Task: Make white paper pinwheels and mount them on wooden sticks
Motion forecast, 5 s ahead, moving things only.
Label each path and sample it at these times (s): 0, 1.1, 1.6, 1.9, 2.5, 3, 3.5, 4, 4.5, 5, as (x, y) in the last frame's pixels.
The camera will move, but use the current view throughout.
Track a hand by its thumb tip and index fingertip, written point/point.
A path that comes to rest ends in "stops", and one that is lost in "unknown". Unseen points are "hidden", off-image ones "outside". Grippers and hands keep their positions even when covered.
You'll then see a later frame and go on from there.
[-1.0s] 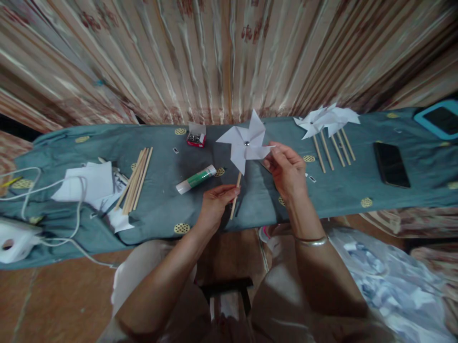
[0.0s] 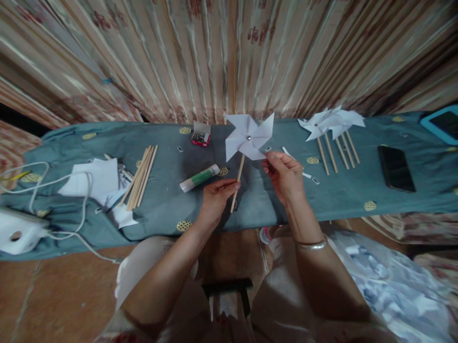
white paper pinwheel on a wooden stick: (248, 145) (245, 143) (256, 151) (253, 149) (250, 146) (248, 147) (240, 146) (242, 150) (235, 147) (233, 145)
right hand: (267, 155)/(268, 157) (258, 158)/(254, 170) (286, 147)/(286, 151) (278, 152)/(280, 155) (265, 158)/(265, 163) (253, 162)/(254, 168) (270, 150)/(269, 155) (272, 146)/(269, 142) (263, 151)/(260, 150) (254, 155)/(253, 156)

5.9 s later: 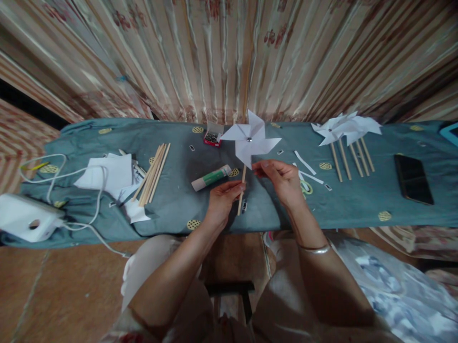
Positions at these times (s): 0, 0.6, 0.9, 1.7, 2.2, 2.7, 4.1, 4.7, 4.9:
white paper pinwheel on a wooden stick: (248, 146) (248, 147) (246, 147) (239, 144) (237, 143) (235, 144) (239, 149) (235, 146) (235, 146)
left hand: (249, 184)/(243, 185) (249, 185)/(243, 185) (246, 185)/(241, 185) (241, 184)/(236, 184) (240, 183)/(235, 182) (237, 184)/(233, 184) (239, 189)/(235, 189) (236, 187)/(232, 186) (236, 187)/(232, 186)
right hand: (263, 162)/(256, 168) (287, 149)/(287, 141) (284, 148)/(283, 137) (268, 152)/(262, 152) (260, 158)/(254, 159) (251, 166)/(245, 168) (270, 148)/(266, 149) (261, 150)/(258, 154) (259, 151)/(256, 155)

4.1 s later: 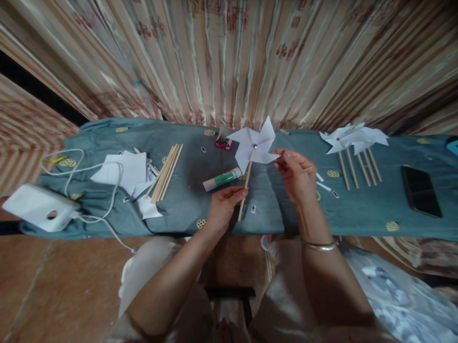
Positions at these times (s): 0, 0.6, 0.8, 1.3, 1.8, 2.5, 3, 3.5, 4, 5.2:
white paper pinwheel on a wooden stick: (253, 152) (248, 149) (248, 149) (247, 147) (248, 147) (265, 153) (258, 149) (254, 147) (251, 147) (248, 144)
right hand: (284, 152)/(279, 154) (275, 154)/(271, 157) (274, 155)/(269, 159) (272, 155)/(262, 163) (276, 153)/(261, 165) (294, 148)/(289, 150) (288, 150)/(285, 155) (280, 154)/(279, 157) (268, 158)/(268, 163) (253, 168)/(252, 171)

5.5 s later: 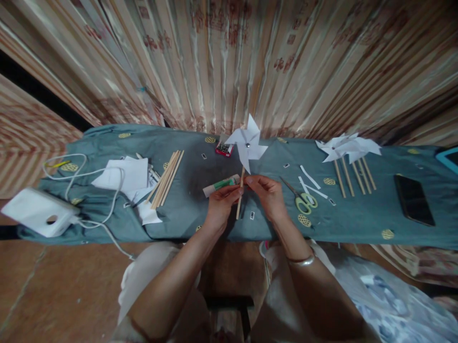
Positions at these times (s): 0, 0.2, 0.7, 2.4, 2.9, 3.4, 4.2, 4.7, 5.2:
white paper pinwheel on a wooden stick: (247, 151) (250, 152) (286, 148) hidden hidden (323, 150) stops
left hand: (247, 190)/(242, 188) (248, 191)/(244, 190) (258, 196)/(253, 195) (259, 203)/(256, 200) (257, 202)/(257, 200) (255, 203)/(254, 201) unknown
right hand: (246, 179)/(244, 184) (241, 184)/(244, 185) (267, 178)/(269, 181) unknown

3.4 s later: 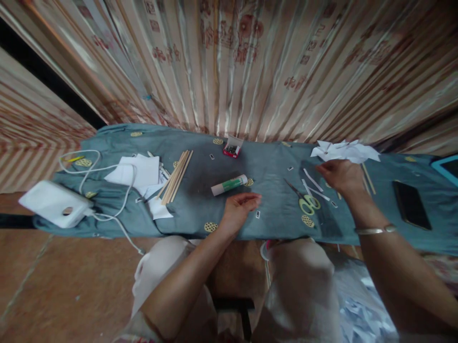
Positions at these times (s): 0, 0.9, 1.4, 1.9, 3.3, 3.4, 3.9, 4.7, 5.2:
white paper square: (145, 171) (145, 171) (145, 171) (146, 169) (147, 168) (147, 168) (146, 168) (146, 167) (145, 159)

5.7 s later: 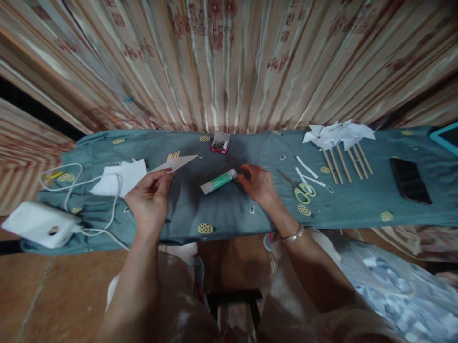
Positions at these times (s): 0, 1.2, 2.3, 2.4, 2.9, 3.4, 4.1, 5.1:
white paper square: (172, 165) (238, 176) (245, 205) (245, 202) (246, 201) (245, 202) (241, 200) (241, 199)
green and white glue stick: (218, 181) (206, 172) stops
left hand: (170, 175)/(169, 174) (232, 196)/(239, 194) (253, 224)/(254, 223) (252, 222)/(254, 219) (244, 215)/(245, 207) (238, 211)/(239, 196) (233, 210)/(239, 203) (233, 209)/(237, 202)
right hand: (240, 175)/(238, 169) (248, 185)/(239, 176) (267, 214)/(251, 207) (265, 219)/(248, 212) (253, 212)/(250, 215) (255, 202)/(250, 206) (249, 194)/(246, 198) (248, 193)/(247, 196)

